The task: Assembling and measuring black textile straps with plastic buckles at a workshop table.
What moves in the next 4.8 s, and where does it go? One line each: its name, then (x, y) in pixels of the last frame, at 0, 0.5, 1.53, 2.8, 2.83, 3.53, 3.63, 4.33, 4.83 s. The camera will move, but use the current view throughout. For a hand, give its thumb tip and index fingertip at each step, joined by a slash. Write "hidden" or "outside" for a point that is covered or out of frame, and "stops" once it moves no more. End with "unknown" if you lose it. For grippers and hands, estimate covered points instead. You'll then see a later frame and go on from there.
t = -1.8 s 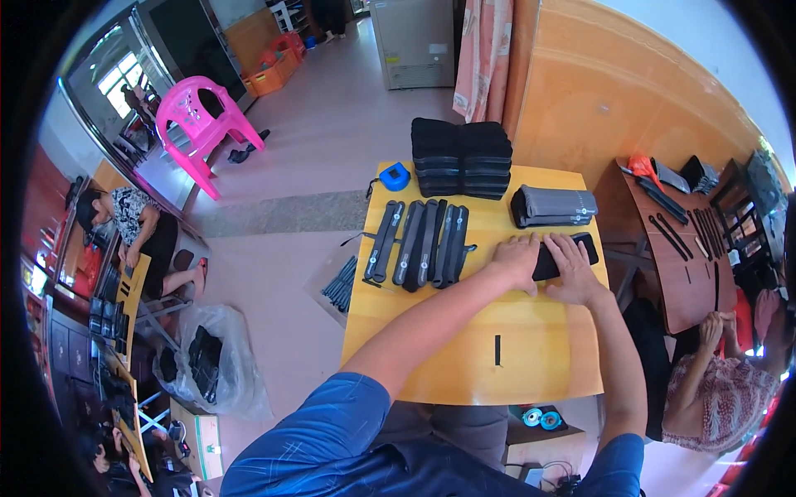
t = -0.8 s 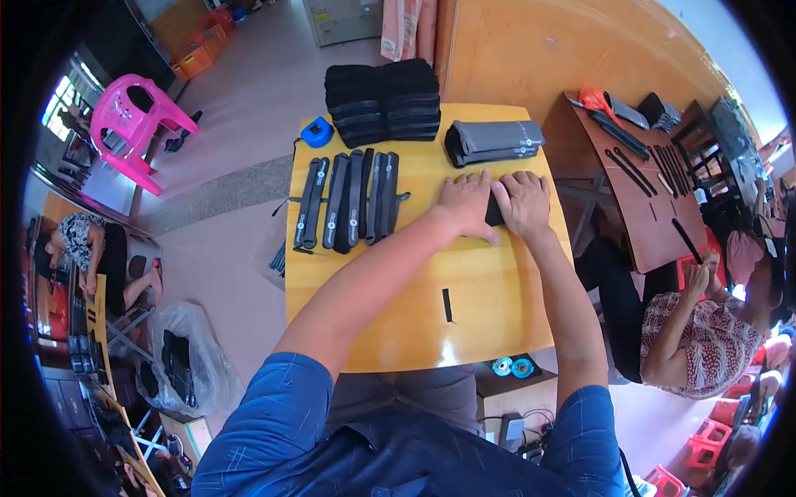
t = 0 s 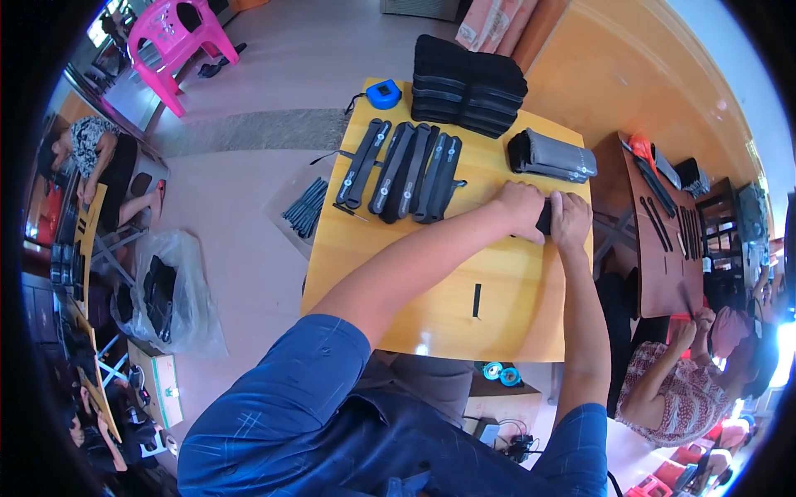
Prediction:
pile of grey strap bundles: (404, 171) (410, 158) (396, 158) (407, 153) (408, 153) (369, 161) stops
tied bundle of grey straps: (444, 179) (444, 179) (448, 172) (458, 168) (459, 167) (444, 180) (446, 181) (464, 188) (468, 191)
grey logo strap bunch: hidden hidden hidden hidden hidden hidden hidden (442, 149) (401, 212)
left hand: (537, 245)/(531, 203) (416, 172)/(408, 150) (419, 188)/(400, 147) (442, 195)/(436, 162) (445, 194)/(437, 161) (453, 134)/(439, 119) (454, 127)/(447, 124) (451, 140)/(446, 138) (411, 214)/(406, 209)
right hand: (553, 191)/(555, 198) (570, 188)/(566, 181) (445, 183)/(460, 168) (460, 150)/(461, 150) (460, 149)/(461, 149) (449, 139)/(451, 130) (450, 137)/(452, 125) (492, 131)/(477, 140) (498, 135)/(487, 145)

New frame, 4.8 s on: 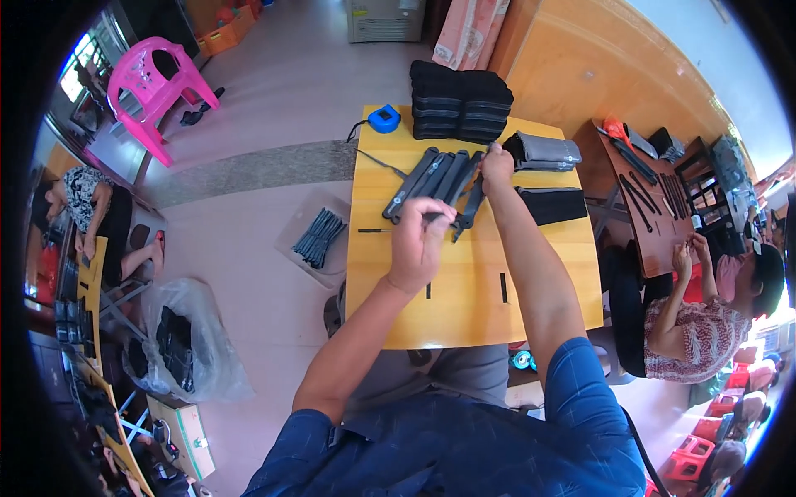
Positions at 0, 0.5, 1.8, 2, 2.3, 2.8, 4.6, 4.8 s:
pile of grey strap bundles: (429, 181) (429, 181) (429, 190) (428, 184) (394, 177) (396, 185) stops
tied bundle of grey straps: (474, 196) (472, 201) (483, 196) (479, 184) (444, 168) (449, 190) stops
grey logo strap bunch: (435, 216) (380, 296) (500, 349) (505, 342) (499, 333) (500, 325) (465, 288) (465, 293)
thin metal pick tool: (369, 230) (369, 230) (369, 230) (369, 230) (369, 230) hidden (383, 327) (393, 345)
left hand: (445, 217)/(440, 212) (332, 281)/(336, 270) (488, 245)/(493, 217) (476, 231)/(480, 208) (452, 209)/(453, 184) (381, 234)/(382, 224) (382, 319)/(380, 318) (388, 337)/(389, 339)
right hand: (493, 141)/(485, 152) (490, 152)/(488, 160) (502, 355)/(486, 342) (507, 346)/(493, 335) (502, 336)/(487, 326) (504, 327)/(488, 318) (463, 293)/(469, 283) (462, 298)/(468, 288)

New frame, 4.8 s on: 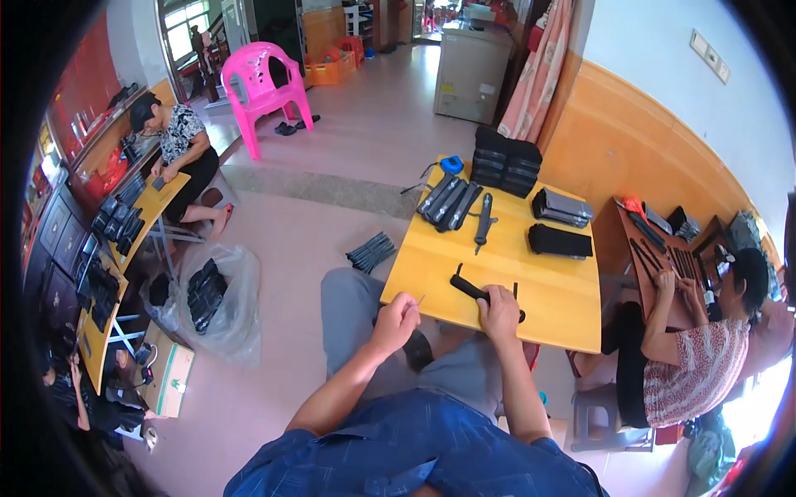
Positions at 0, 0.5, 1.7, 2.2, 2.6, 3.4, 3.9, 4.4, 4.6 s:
grey logo strap bunch: (483, 296) (474, 294) (454, 291) (455, 295) (457, 285) (456, 294) stops
thin metal pick tool: (418, 302) hidden (436, 291) (437, 297) (437, 288) hidden hidden hidden hidden
left hand: (414, 304)/(414, 308) (418, 303)/(415, 303) (432, 304)/(430, 304) (432, 309)/(429, 309) (431, 303)/(435, 299) (426, 305)/(428, 296) (424, 309)/(429, 303) (423, 307)/(430, 306) (426, 311)/(432, 312)
right hand: (480, 299)/(486, 291) (472, 299)/(479, 288) (446, 313)/(451, 307) (446, 317)/(452, 311) (447, 306)/(452, 303) (443, 310)/(446, 309) (441, 316)/(445, 312) stops

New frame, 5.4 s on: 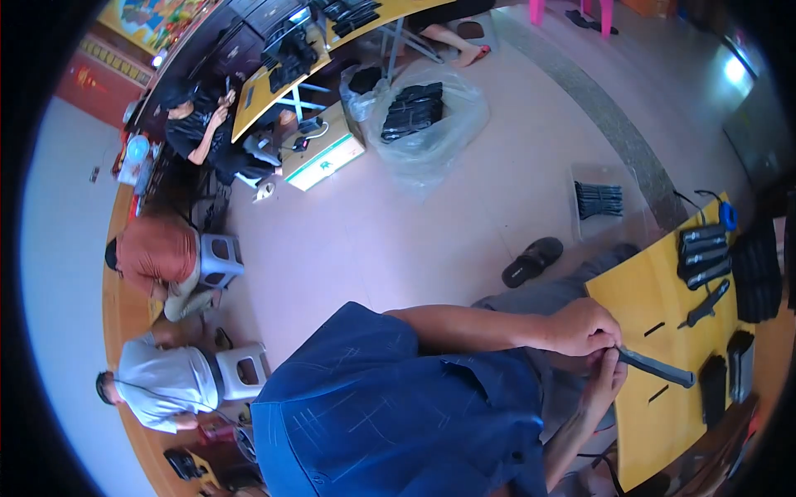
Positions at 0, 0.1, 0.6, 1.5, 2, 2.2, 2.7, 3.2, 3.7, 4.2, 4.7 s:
grey logo strap bunch: (652, 365) (653, 358) (656, 363) (619, 299) (546, 377) (565, 413) (645, 365) (655, 361) stops
black strap with buckle: hidden hidden hidden hidden (526, 299) (497, 157) (573, 136) (654, 333) (636, 377) (672, 426) (673, 423)
thin metal pick tool: hidden hidden hidden hidden (503, 236) (522, 245) (568, 268) (609, 291) (609, 304) (610, 317) (610, 327)
left hand: (612, 340)/(615, 342) (609, 340)/(612, 341) (595, 376)/(596, 364) (594, 368)/(583, 356) (503, 252)/(488, 241) (460, 121)/(441, 120) (511, 137)/(511, 150) (611, 303)/(590, 313) (623, 367)/(606, 372) (629, 370)/(616, 366) (604, 345)/(598, 335)
right hand: (614, 350)/(610, 341) (614, 347)/(610, 338) (592, 376)/(585, 368) (568, 339)/(559, 351) (542, 423)/(541, 438) (550, 454)/(544, 463) (608, 361)/(581, 350) (572, 358)/(566, 356) (623, 386)/(638, 375) (665, 433)/(675, 427) (666, 416)/(674, 412)

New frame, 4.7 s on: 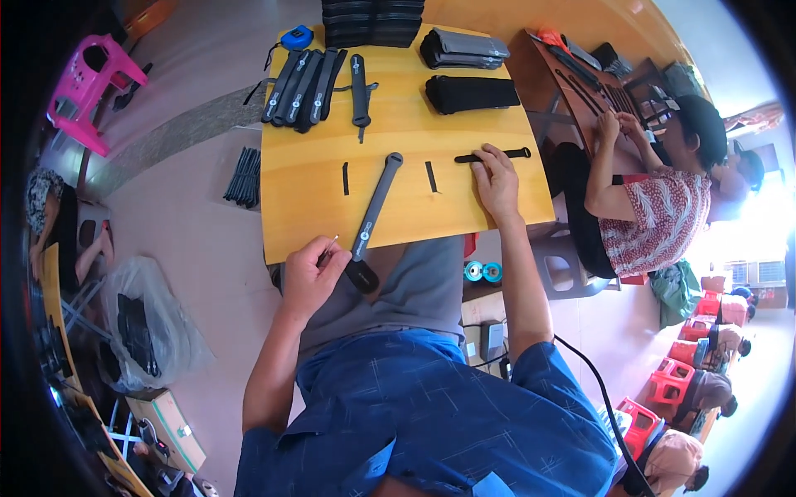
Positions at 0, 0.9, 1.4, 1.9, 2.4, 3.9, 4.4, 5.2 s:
grey logo strap bunch: (377, 206) (357, 238) (349, 241) (348, 243) (349, 240) (349, 238) (349, 244) (397, 219)
thin metal pick tool: (332, 242) (320, 254) (315, 244) (324, 244) hidden hidden hidden hidden
left hand: (349, 253)/(338, 257) (337, 251)/(331, 244) (308, 249)/(307, 247) (328, 252)/(322, 239) (330, 250)/(324, 229) (323, 232)/(318, 238) (318, 243)/(322, 235) (341, 250)/(343, 241)
right hand: (480, 163)/(480, 152) (358, 244)/(352, 229) (349, 240)/(348, 228) (351, 241)/(348, 231) (350, 241)/(348, 229) (350, 240)/(352, 231) (353, 246)/(352, 228) (352, 249)/(349, 245)

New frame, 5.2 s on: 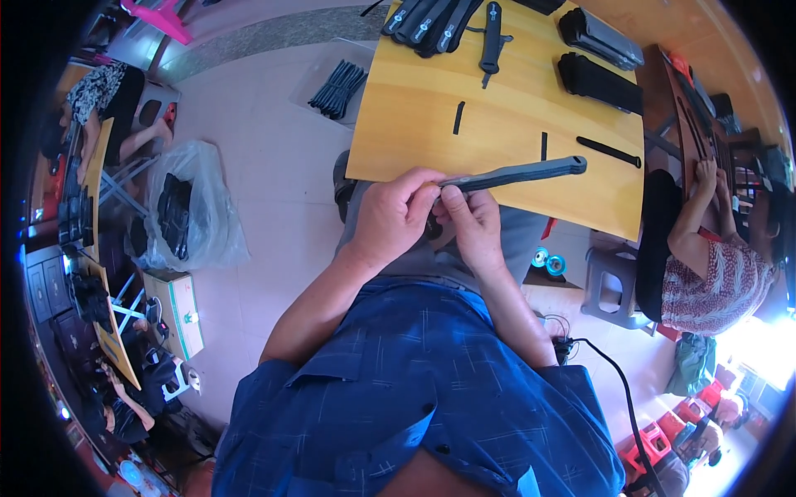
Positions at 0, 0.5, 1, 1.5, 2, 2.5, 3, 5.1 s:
grey logo strap bunch: (510, 175) (534, 178) (526, 171) (522, 162) (510, 152) (497, 153) (486, 153) (380, 217)
left hand: (433, 186)/(438, 178) (438, 173)/(448, 167) (441, 175)/(441, 167) (440, 183)/(437, 187) (439, 201)/(430, 198) (435, 204)/(422, 200) (425, 191)/(421, 188) (308, 209)/(304, 223)
right hand: (443, 189)/(439, 183) (455, 180)/(451, 182) (452, 180)/(451, 171) (449, 189)/(447, 184) (450, 203)/(444, 192) (449, 198)/(436, 192) (441, 187)/(429, 191) (423, 283)/(446, 276)

